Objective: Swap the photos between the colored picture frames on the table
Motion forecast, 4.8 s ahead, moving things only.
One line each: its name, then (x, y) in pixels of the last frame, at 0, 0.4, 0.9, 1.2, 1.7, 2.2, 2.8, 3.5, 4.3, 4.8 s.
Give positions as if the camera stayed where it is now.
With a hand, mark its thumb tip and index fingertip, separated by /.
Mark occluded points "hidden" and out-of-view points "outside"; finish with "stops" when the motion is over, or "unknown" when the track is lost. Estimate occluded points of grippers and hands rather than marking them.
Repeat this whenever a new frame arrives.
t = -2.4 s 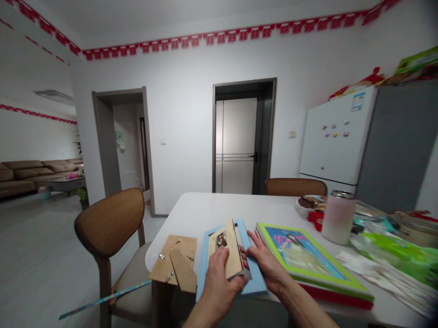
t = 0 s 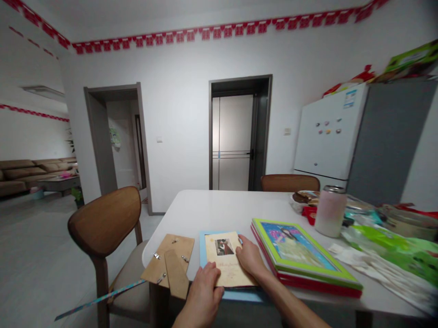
light blue picture frame: (228, 262) (228, 263) (228, 260) (229, 259) (228, 256) (227, 255) (225, 253) (225, 253) (223, 253) (221, 251)
pink portrait photo with cream back: (227, 259) (226, 261) (226, 259) (228, 257) (227, 251) (228, 248) (225, 248) (226, 246) (223, 247) (220, 246)
left hand: (219, 290)/(222, 272) (218, 283)/(221, 278) (219, 277)/(220, 279) (220, 275)/(222, 276) (220, 278)/(220, 268) (214, 268)/(222, 262) (220, 273)/(222, 263) (221, 274)/(219, 263) (219, 270)/(220, 260) (220, 270)/(219, 264)
right hand: (240, 247)/(235, 235) (236, 258)/(232, 245) (238, 277)/(231, 265) (238, 287)/(232, 267) (236, 271)/(231, 270) (246, 267)/(233, 260) (243, 270)/(231, 260) (243, 272)/(230, 259) (241, 268)/(229, 261) (238, 268)/(226, 263)

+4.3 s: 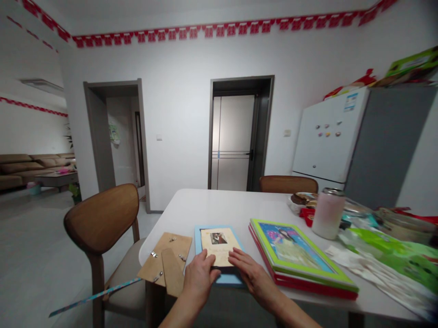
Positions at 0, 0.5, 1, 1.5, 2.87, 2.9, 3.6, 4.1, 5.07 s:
light blue picture frame: (220, 252) (219, 251) (217, 251) (218, 252) (224, 253) (224, 254) (220, 262) (219, 261) (215, 263)
brown backing board with stand: (166, 258) (166, 258) (166, 258) (166, 258) (223, 251) (223, 251) (220, 260) stops
left hand: (216, 269)/(217, 260) (216, 269)/(215, 263) (216, 269)/(213, 251) (201, 270)/(200, 253) (218, 270)/(219, 273) (218, 271)/(219, 274) (226, 301)/(216, 280) (224, 302)/(214, 278) (222, 308)/(216, 275)
right hand: (238, 268)/(226, 260) (235, 268)/(223, 262) (235, 271)/(222, 267) (228, 269)/(224, 267) (243, 272)/(233, 259) (242, 273)/(232, 261) (237, 252)/(234, 259) (221, 278)/(216, 281) (205, 258)/(200, 261)

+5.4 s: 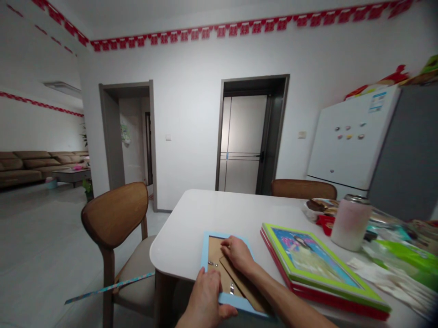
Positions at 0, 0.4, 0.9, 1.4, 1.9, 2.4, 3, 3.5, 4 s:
light blue picture frame: (231, 270) (229, 269) (234, 270) (279, 243) (351, 249) (307, 246) (236, 216) stops
pink portrait photo with cream back: hidden hidden hidden hidden (390, 252) (322, 245) (243, 215) stops
stack of green and red picture frames: (312, 261) (312, 261) (312, 261) (312, 261) (312, 261) (294, 264) (231, 218) stops
left hand: (235, 315)/(224, 286) (236, 322)/(225, 290) (236, 325)/(229, 289) (241, 247)/(235, 243) (292, 255)/(285, 238) (270, 270)/(270, 250) (215, 232)/(208, 219) (263, 219)/(238, 189) (225, 202)/(245, 229)
right hand: (222, 248)/(218, 250) (225, 240)/(222, 242) (226, 235)/(226, 234) (256, 255)/(243, 251) (343, 250)/(333, 245) (319, 256)/(305, 253) (254, 219)/(254, 215) (260, 218)/(262, 194) (267, 202)/(264, 232)

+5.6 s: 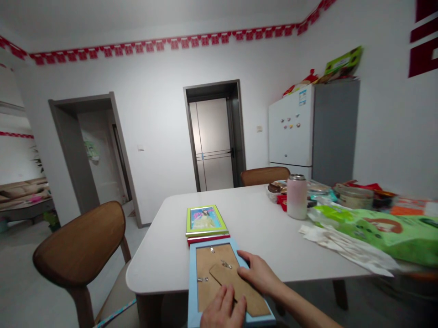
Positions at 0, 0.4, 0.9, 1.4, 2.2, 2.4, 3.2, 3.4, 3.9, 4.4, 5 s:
light blue picture frame: (223, 278) (220, 271) (217, 269) (216, 271) (217, 271) (216, 270) (217, 272) (217, 272) (225, 272) (232, 267) (231, 271)
brown backing board with stand: (222, 277) (219, 270) (218, 268) (216, 271) (216, 269) (215, 268) (176, 270) (172, 272) (163, 272) (160, 269) (160, 269)
pink portrait photo with cream back: (187, 219) (187, 219) (187, 219) (187, 219) (187, 219) (187, 219) (187, 219) (187, 219) (222, 270) (217, 251) (179, 274)
right hand: (241, 268)/(231, 252) (230, 258)/(225, 249) (200, 267)/(199, 267) (211, 243)/(212, 247) (221, 294)/(215, 288) (223, 281)/(217, 268) (226, 263)/(223, 256) (228, 274)/(227, 276) (244, 260)/(241, 244) (241, 252)/(238, 235) (249, 258)/(246, 253)

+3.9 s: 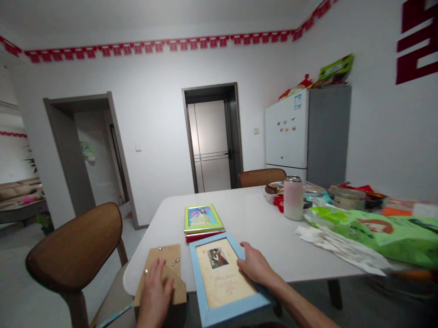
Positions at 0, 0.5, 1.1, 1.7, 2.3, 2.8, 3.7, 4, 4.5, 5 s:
light blue picture frame: (224, 272) (231, 267) (230, 272) (231, 271) (232, 274) (234, 276) (222, 264) (226, 268) (224, 270) (228, 273)
pink portrait photo with cream back: (223, 271) (217, 251) (181, 274) (173, 269) (235, 265) (232, 264) (225, 263) (226, 266) (223, 269) (227, 272)
left hand: (170, 278)/(167, 261) (221, 274)/(225, 253) (166, 284)/(153, 271) (177, 290)/(184, 269) (210, 282)/(203, 263) (228, 310)/(219, 279) unknown
right hand: (243, 260)/(239, 244) (240, 253)/(237, 235) (248, 258)/(245, 253) (246, 257)/(243, 249) (241, 254)/(232, 240) (220, 246)/(221, 241) (230, 257)/(231, 251) (233, 266)/(224, 248) (225, 270)/(221, 258) (164, 304)/(168, 280)

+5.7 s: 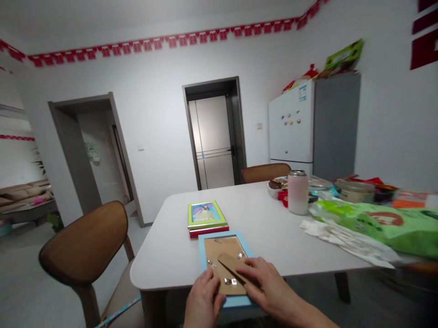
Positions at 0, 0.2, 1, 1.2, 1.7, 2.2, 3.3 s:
left hand: (219, 296)/(223, 281) (221, 296)/(226, 288) (229, 312)/(224, 279) (229, 312)/(224, 279) (228, 308)/(227, 284) (228, 314)/(227, 291) (229, 316)/(228, 295)
right hand: (247, 283)/(235, 273) (249, 284)/(238, 274) (244, 255)/(242, 259) (244, 255)/(241, 260) (238, 300)/(234, 303) (213, 265)/(212, 274) (214, 267)/(211, 272)

